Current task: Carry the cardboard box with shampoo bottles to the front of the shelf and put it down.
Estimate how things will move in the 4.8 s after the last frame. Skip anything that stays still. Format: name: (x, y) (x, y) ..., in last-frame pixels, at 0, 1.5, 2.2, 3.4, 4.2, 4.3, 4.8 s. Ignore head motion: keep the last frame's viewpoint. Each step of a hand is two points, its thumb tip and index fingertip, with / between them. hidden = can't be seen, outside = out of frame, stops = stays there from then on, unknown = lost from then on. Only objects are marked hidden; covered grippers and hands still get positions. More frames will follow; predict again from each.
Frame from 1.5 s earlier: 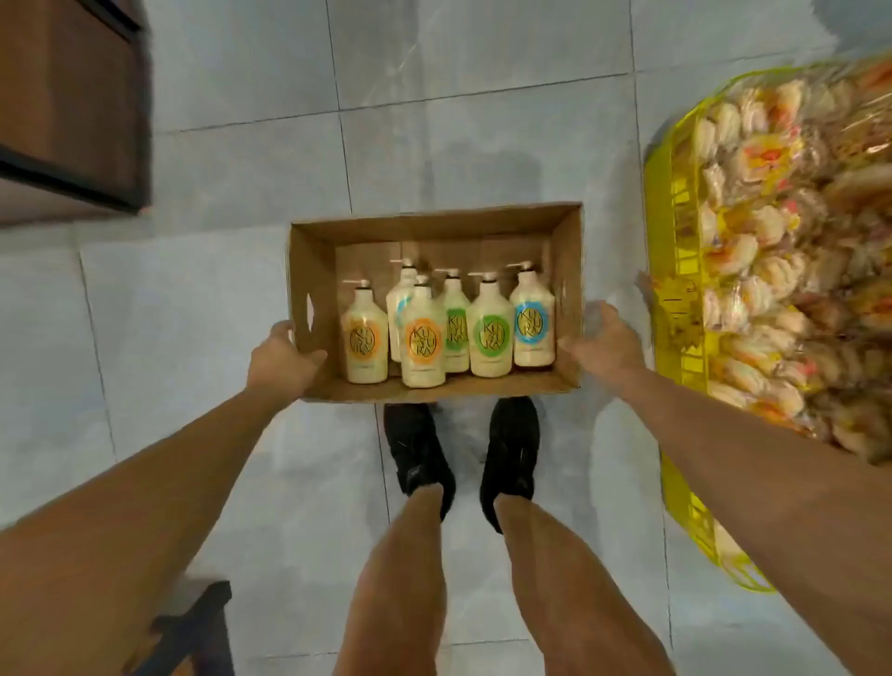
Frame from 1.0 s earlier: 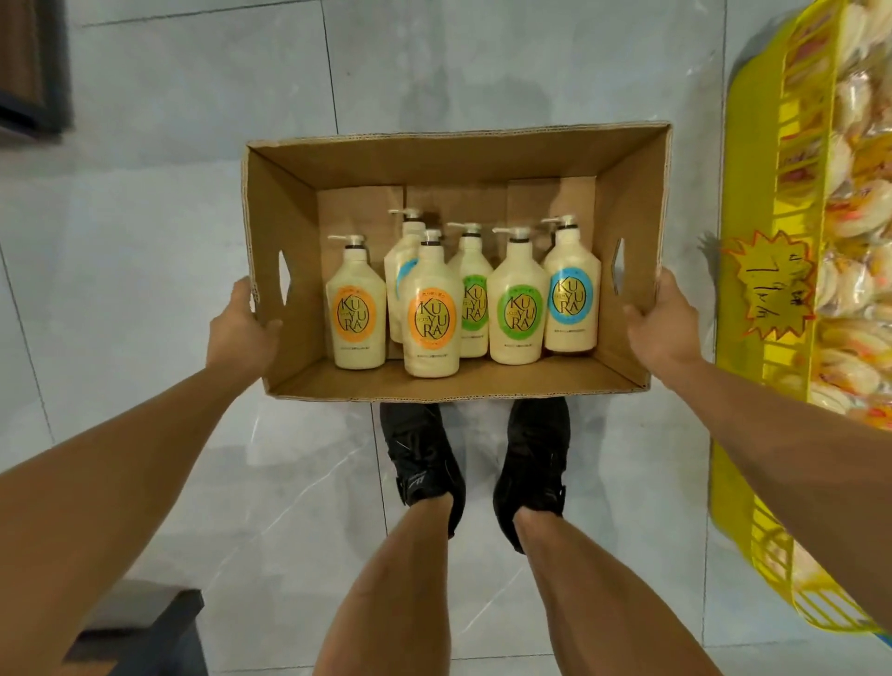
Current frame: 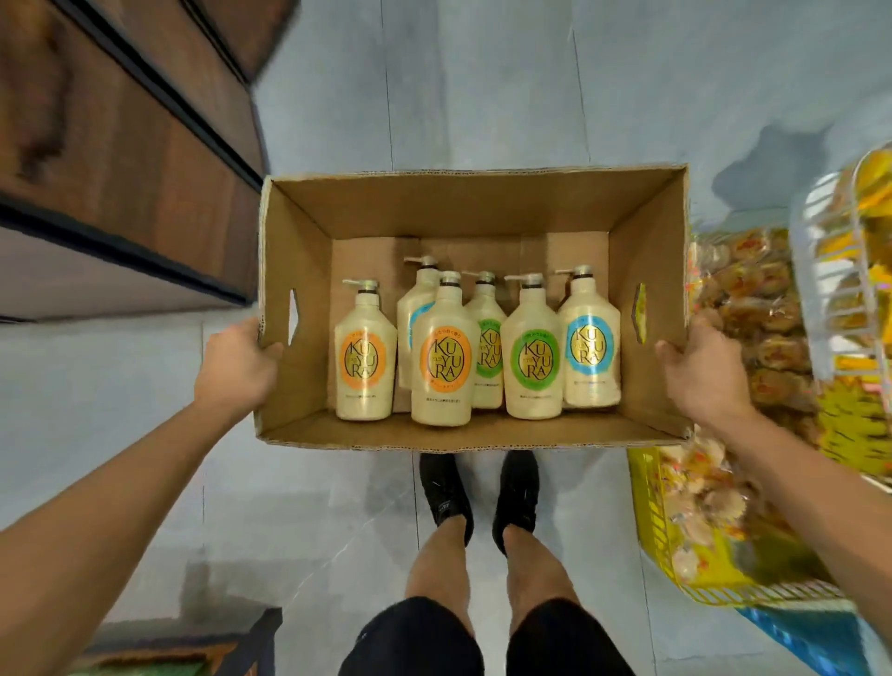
open cardboard box: (471, 309) outside outside outside outside outside outside
cream pump bottle with orange label: (446, 360) outside outside outside outside outside outside
cream pump bottle with green label: (534, 357) outside outside outside outside outside outside
cream pump bottle with green label: (488, 348) outside outside outside outside outside outside
cream pump bottle with blue label: (415, 321) outside outside outside outside outside outside
left hand: (275, 340)/(278, 334) outside outside outside outside outside outside
right hand: (666, 339)/(677, 339) outside outside outside outside outside outside

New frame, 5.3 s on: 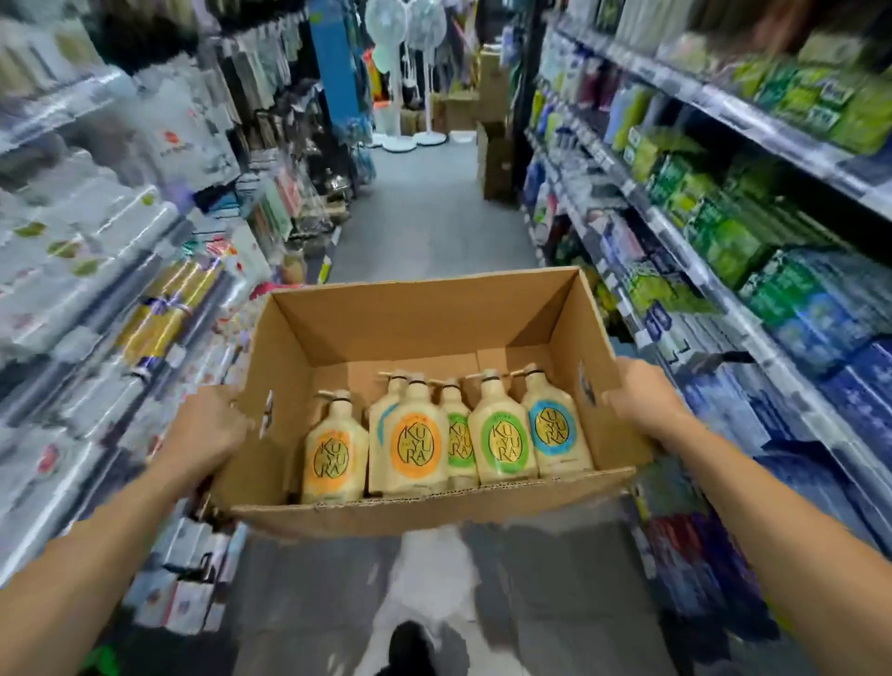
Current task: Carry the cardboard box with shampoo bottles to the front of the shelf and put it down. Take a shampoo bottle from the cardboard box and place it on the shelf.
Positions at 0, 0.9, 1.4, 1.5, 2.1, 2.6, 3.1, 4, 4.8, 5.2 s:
open cardboard box: (432, 401) (456, 204) (479, 199) (486, 207) (511, 283) (508, 333) stops
cream pump bottle with orange label: (415, 445) (438, 231) (459, 219) (465, 226) (493, 294) (492, 340) (493, 340) (490, 354) (500, 338) (505, 306)
cream pump bottle with green label: (503, 439) (479, 244) (482, 242) (485, 252) (500, 323) (494, 367) (493, 373) (492, 385) (491, 384) (510, 335)
cream pump bottle with green label: (459, 439) (465, 264) (478, 258) (482, 266) (498, 330) (494, 371) stops
cream pump bottle with blue label: (385, 421) (438, 246) (472, 240) (479, 247) (504, 312) (502, 354) (498, 360) stops
left hand: (249, 424)/(250, 426) (376, 196)/(383, 195) (437, 187)/(446, 188) (447, 192)/(458, 194) (494, 261)/(499, 263) (497, 310)/(498, 310) (501, 313)/(507, 310) (485, 363)/(491, 353) (494, 346)/(502, 341) (498, 315)/(508, 309)
right hand: (611, 397)/(611, 391) (543, 248)/(545, 250) (523, 254)/(529, 259) (520, 266)/(527, 272) (514, 345)/(521, 352) (501, 390)/(507, 397) (497, 390)/(501, 398) (487, 377)/(499, 397) (488, 374)/(494, 394) (504, 325)/(520, 344)

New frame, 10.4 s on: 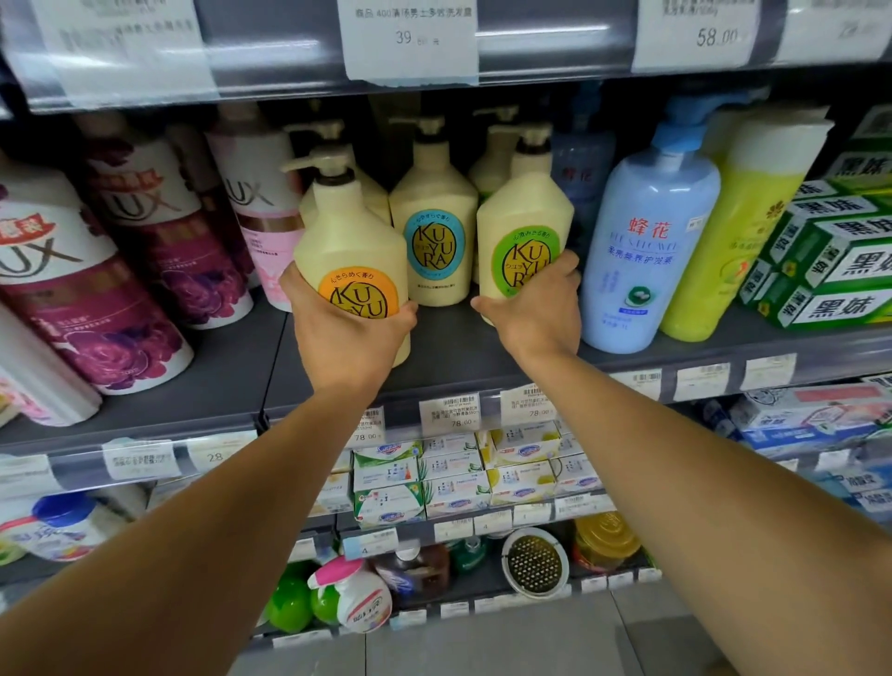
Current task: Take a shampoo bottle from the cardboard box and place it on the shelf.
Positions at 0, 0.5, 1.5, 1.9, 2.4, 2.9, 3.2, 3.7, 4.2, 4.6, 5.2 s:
cream pump bottle with orange label: (351, 276) (350, 278) (340, 260) (344, 269) stops
left hand: (414, 299)/(319, 257) (421, 320)/(303, 274) (396, 298)/(291, 257) (422, 398)/(387, 357) outside outside outside outside outside outside outside
right hand: (469, 300)/(550, 262) (482, 392)/(496, 332) (494, 406)/(501, 366) (532, 433)/(530, 369) outside unknown

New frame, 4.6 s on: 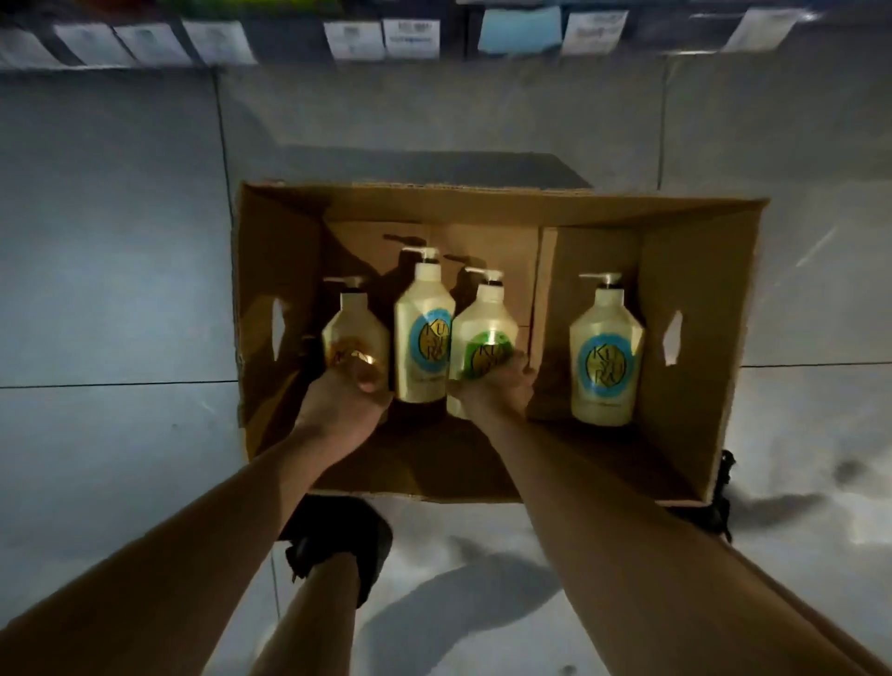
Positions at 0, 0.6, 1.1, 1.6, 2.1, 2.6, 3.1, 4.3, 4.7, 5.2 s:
cream pump bottle with green label: (484, 354) (516, 350) (564, 356) (645, 327) hidden hidden hidden hidden hidden hidden
cream pump bottle with blue label: (425, 336) (430, 332) (440, 327) (389, 345) hidden hidden hidden hidden hidden hidden
left hand: (389, 386)/(381, 382) (434, 350)/(402, 324) (483, 355)/(411, 333) (479, 411)/(357, 328) unknown
right hand: (449, 379)/(512, 350) (478, 371)/(538, 356) (524, 381)/(592, 347) (534, 383)/(694, 299) unknown

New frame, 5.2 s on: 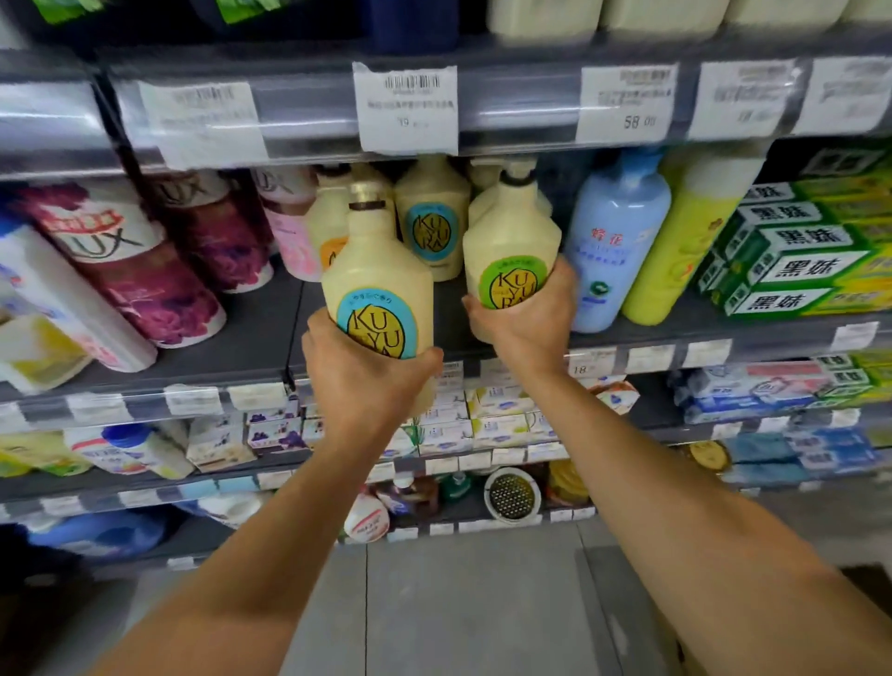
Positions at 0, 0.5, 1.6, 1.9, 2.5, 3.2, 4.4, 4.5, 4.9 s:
cream pump bottle with blue label: (379, 314) (369, 300) (418, 277) (420, 273) (430, 254) (440, 258) hidden hidden hidden
left hand: (441, 346)/(356, 316) (431, 331)/(343, 302) (468, 296)/(379, 268) (460, 314)/(381, 282) (468, 287)/(405, 275) (551, 541)/(537, 502) outside outside outside
right hand: (464, 296)/(538, 257) (472, 306)/(546, 260) (535, 385)/(546, 341) (534, 386)/(546, 342) (537, 390)/(548, 341) (618, 557)/(617, 515) outside outside outside

